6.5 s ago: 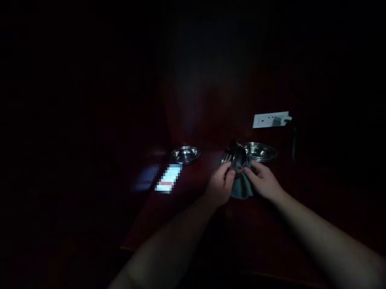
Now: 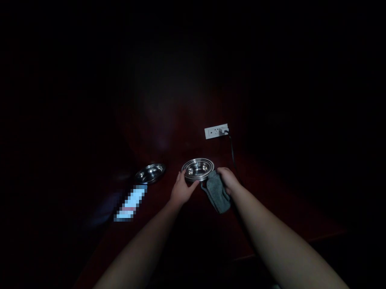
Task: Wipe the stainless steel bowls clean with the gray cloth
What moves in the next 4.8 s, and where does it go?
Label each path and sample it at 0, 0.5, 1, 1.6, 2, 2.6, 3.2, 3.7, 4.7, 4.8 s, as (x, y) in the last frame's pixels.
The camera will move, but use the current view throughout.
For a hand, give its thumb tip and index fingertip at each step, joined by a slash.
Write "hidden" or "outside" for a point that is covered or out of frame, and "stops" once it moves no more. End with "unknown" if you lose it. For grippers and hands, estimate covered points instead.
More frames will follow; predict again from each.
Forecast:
small stainless steel bowl: (198, 168) (205, 158) stops
stack of stainless steel bowls: (198, 172) (206, 160) stops
wide stainless steel bowl: (150, 173) (150, 173) (150, 173) (151, 172) (159, 175) (173, 183) (193, 185) (195, 180) (193, 187) (193, 187)
gray cloth: hidden (221, 172) (215, 178) (210, 181) (207, 184) (209, 183) (216, 191) (219, 186) (188, 189) (186, 192)
left hand: (197, 182)/(185, 170) (208, 168)/(197, 160) (202, 181)/(193, 170) (164, 181)/(157, 175) unknown

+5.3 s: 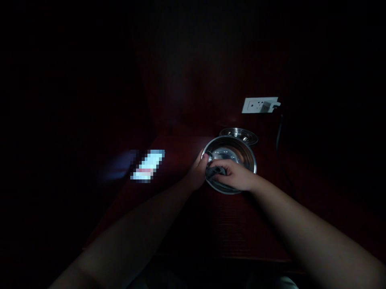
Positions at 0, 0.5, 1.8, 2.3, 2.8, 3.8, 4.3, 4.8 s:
wide stainless steel bowl: (229, 165) (228, 164) (213, 153) (209, 151) (211, 152) (215, 155) (214, 155) (221, 158)
left hand: (206, 152)/(214, 151) (207, 152)/(214, 149) (196, 148)/(197, 140) (192, 146)/(191, 139) (193, 146)/(194, 141) (198, 148)/(199, 143) (196, 148)/(198, 143) (209, 155)/(208, 147)
right hand: (215, 177)/(209, 176) (214, 178)/(210, 175) (209, 180)/(204, 172) (211, 179)/(206, 167) (214, 175)/(210, 178) (218, 171)/(218, 175) (212, 171)/(213, 178) (213, 163)/(212, 167)

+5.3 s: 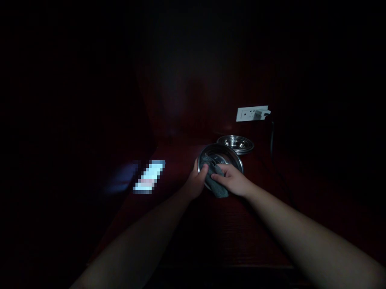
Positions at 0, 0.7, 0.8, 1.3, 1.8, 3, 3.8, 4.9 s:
left hand: (206, 164)/(207, 157) (201, 161)/(202, 155) (201, 161)/(202, 155) (200, 160)/(201, 155) (201, 161)/(201, 155) (201, 161)/(201, 155) (208, 167)/(202, 155) (205, 163)/(198, 153)
right hand: (211, 176)/(212, 179) (217, 183)/(217, 187) (218, 183)/(217, 188) (218, 183)/(217, 187) (218, 183)/(218, 188) (220, 182)/(219, 187) (221, 179)/(217, 181) (222, 177)/(219, 180)

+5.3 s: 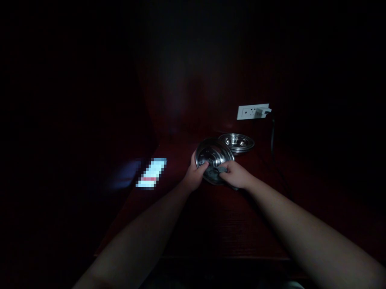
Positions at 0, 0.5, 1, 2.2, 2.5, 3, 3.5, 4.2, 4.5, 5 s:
right hand: (221, 175)/(220, 178) (224, 172)/(219, 173) (222, 174)/(221, 178) (223, 173)/(220, 176) (221, 175)/(221, 180) (223, 175)/(220, 179) (223, 175)/(221, 178) (221, 176)/(219, 180) (223, 170)/(218, 167) (220, 174)/(220, 175)

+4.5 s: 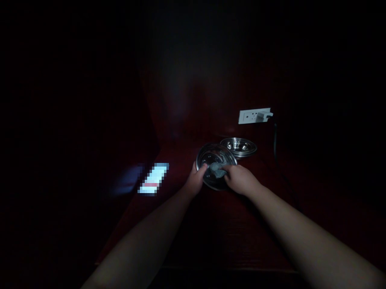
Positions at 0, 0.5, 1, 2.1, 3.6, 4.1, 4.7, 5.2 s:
gray cloth: (218, 170) (216, 174) (214, 181) (214, 183) (214, 178) stops
right hand: (226, 176)/(221, 172) (223, 179)/(223, 181) (217, 187)/(210, 189) (215, 195)/(208, 184) (220, 184)/(212, 182) (223, 180)/(219, 180) (222, 181)/(217, 182) (220, 177)/(218, 182)

